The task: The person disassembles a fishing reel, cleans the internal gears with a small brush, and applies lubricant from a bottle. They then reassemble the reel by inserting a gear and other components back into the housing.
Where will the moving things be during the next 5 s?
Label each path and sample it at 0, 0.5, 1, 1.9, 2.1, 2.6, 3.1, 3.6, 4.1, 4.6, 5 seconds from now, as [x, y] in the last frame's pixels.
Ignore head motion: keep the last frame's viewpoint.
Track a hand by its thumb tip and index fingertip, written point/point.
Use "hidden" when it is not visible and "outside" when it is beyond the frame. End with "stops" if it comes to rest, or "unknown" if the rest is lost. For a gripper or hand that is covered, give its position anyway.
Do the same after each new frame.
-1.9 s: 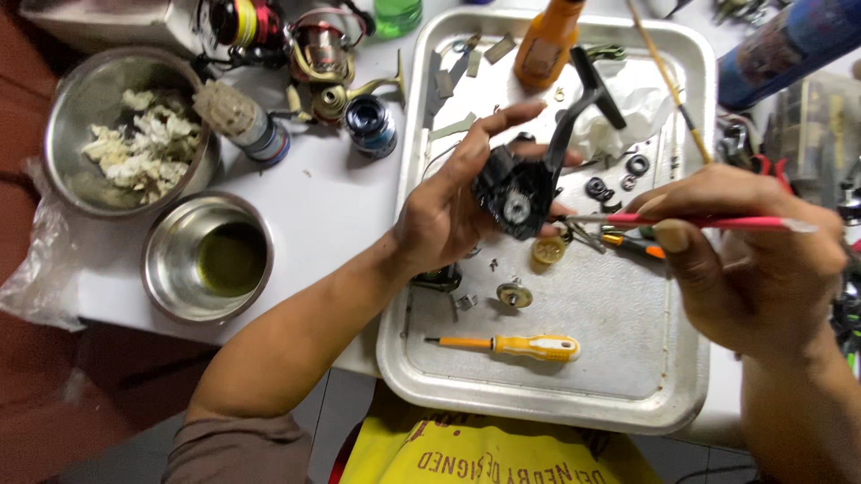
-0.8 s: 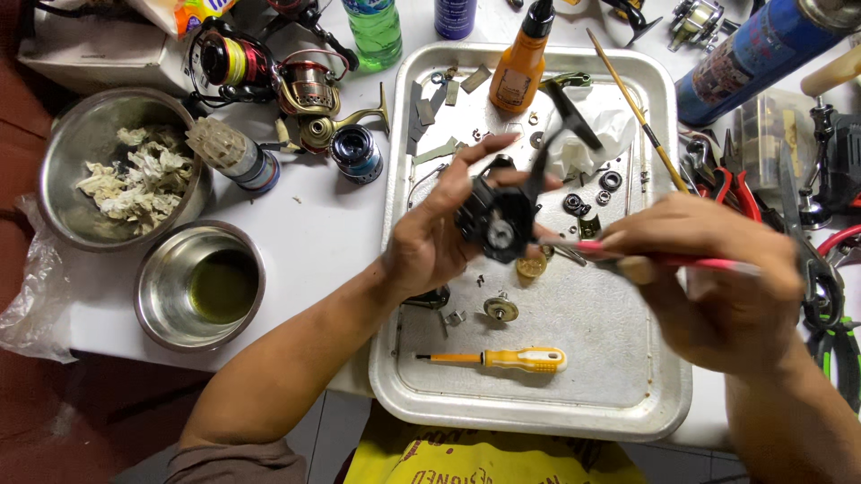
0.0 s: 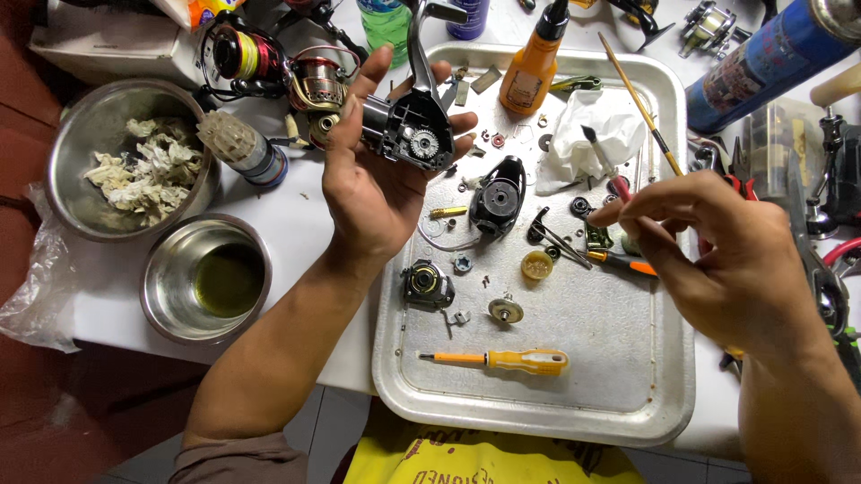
black fishing reel housing: [414, 130] [431, 139] [462, 164] [451, 158] [432, 142] [425, 141] [467, 172] [431, 145] [459, 182] [467, 179] [479, 192]
small red-handled brush: [619, 184] [591, 257] [573, 302] [575, 313] stops
small silver gear: [424, 144] [438, 156] [465, 181] [455, 175] [441, 158] [431, 157] [469, 188] [436, 162] [456, 197] [469, 195] [483, 208]
left hand: [360, 104]/[393, 55] [376, 111]/[414, 58] [410, 135]/[452, 81] [398, 126]/[441, 76] [382, 118]/[410, 67] [376, 119]/[407, 63] [431, 140]/[460, 94] [383, 110]/[428, 69] [412, 132]/[471, 102] [420, 145]/[466, 97] [435, 160]/[476, 107]
right hand: [623, 228]/[630, 212] [621, 234]/[621, 223] [565, 308]/[582, 303] [560, 303]/[591, 303] [598, 265]/[615, 262] [640, 226]/[638, 208] [596, 239]/[599, 221] stops

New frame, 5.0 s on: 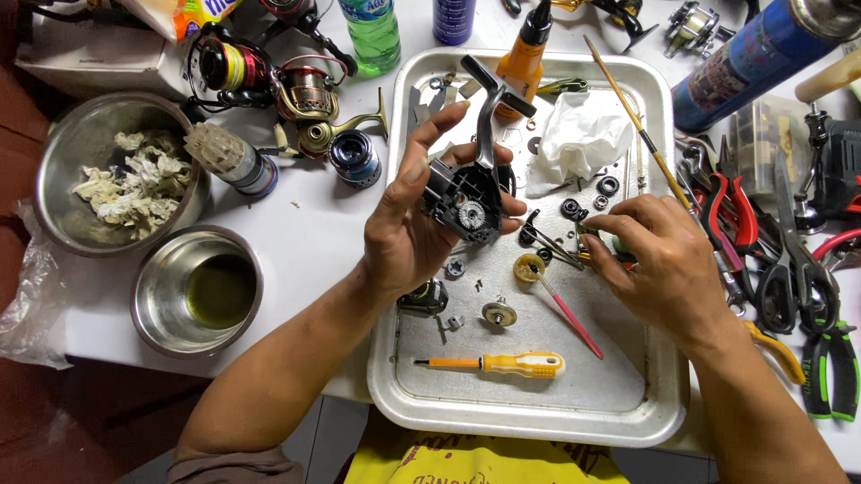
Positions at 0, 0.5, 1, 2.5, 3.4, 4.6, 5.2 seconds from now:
black fishing reel housing: [467, 199] [476, 206] [524, 254] [536, 260] [518, 232] [443, 171] [410, 154]
crumpled white tissue: [581, 138] [581, 138] [581, 138] [581, 138] [581, 138] [591, 82] [590, 121]
small silver gear: [471, 215] [481, 221] [524, 265] hidden hidden [452, 185] [418, 169]
left hand: [421, 169]/[462, 114] [435, 174]/[475, 122] [512, 253]/[525, 164] [538, 280]/[538, 171] [501, 223]/[499, 138] [402, 149]/[415, 74] [344, 125]/[374, 48]
right hand: [584, 236]/[589, 222] [585, 236]/[590, 224] [563, 286]/[571, 266] [544, 297]/[546, 283] [579, 270]/[602, 236] [626, 90]/[641, 88] [628, 151]/[654, 109]

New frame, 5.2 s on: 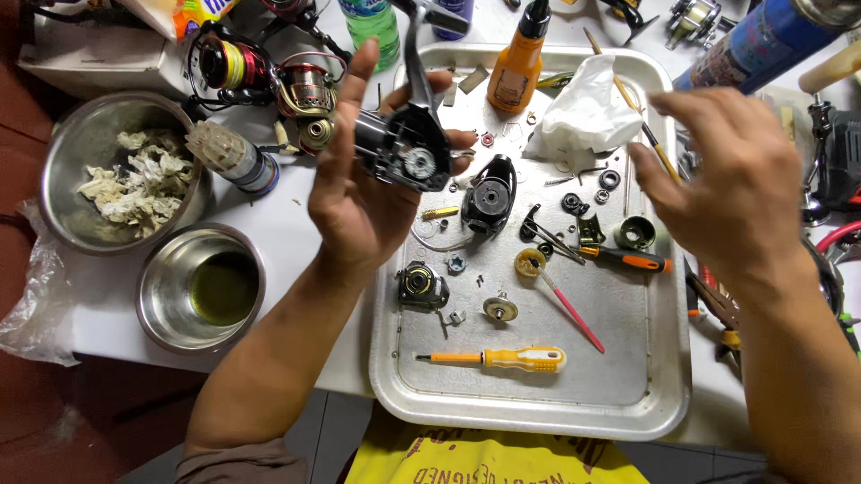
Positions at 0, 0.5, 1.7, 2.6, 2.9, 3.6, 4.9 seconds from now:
black fishing reel housing: [410, 149] [407, 150] [425, 154] [466, 193] [503, 224] [511, 234] [508, 232]
metal tweezers: [557, 243] [557, 243] [557, 243] [559, 220] [591, 249] [557, 258] [587, 212]
small silver gear: [418, 164] [415, 165] [430, 169] [468, 205] [504, 239] [511, 247] [559, 217]
left hand: [343, 120]/[373, 43] [335, 116]/[377, 46] [377, 128]/[402, 60] [426, 163]/[455, 100] [477, 201]/[499, 131] [487, 212]/[510, 143] [477, 212]/[509, 142]
right hand: [629, 144]/[656, 101] outside/[848, 163] [639, 232]/[647, 216] [562, 231]/[568, 225] [574, 263]/[578, 238] [545, 264]/[541, 244] [603, 219]/[583, 208]

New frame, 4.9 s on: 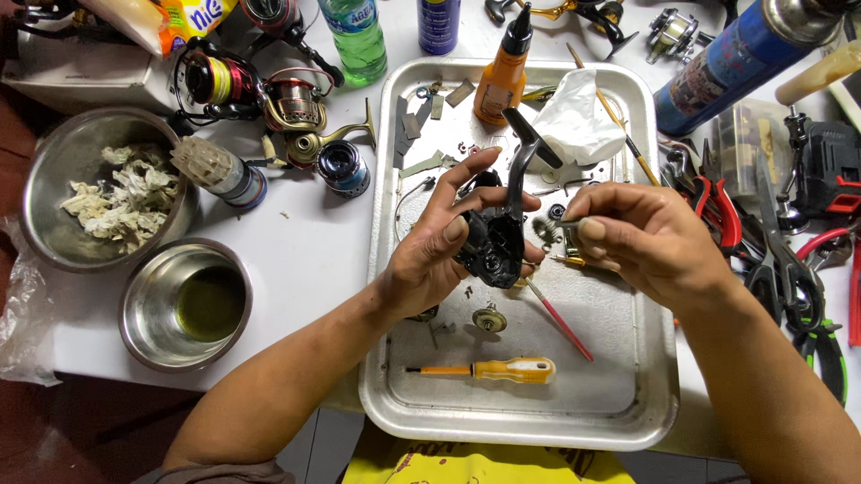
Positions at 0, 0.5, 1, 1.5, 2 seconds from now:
metal tweezers: [572, 225] [566, 237] [558, 243] [558, 248] [547, 253]
small silver gear: [545, 230] [544, 242] [537, 249] [536, 255] [510, 256]
right hand: [588, 231]/[569, 220] [579, 240]/[555, 235] [573, 245]/[551, 240] [575, 249]/[552, 242] [555, 261]/[545, 246]

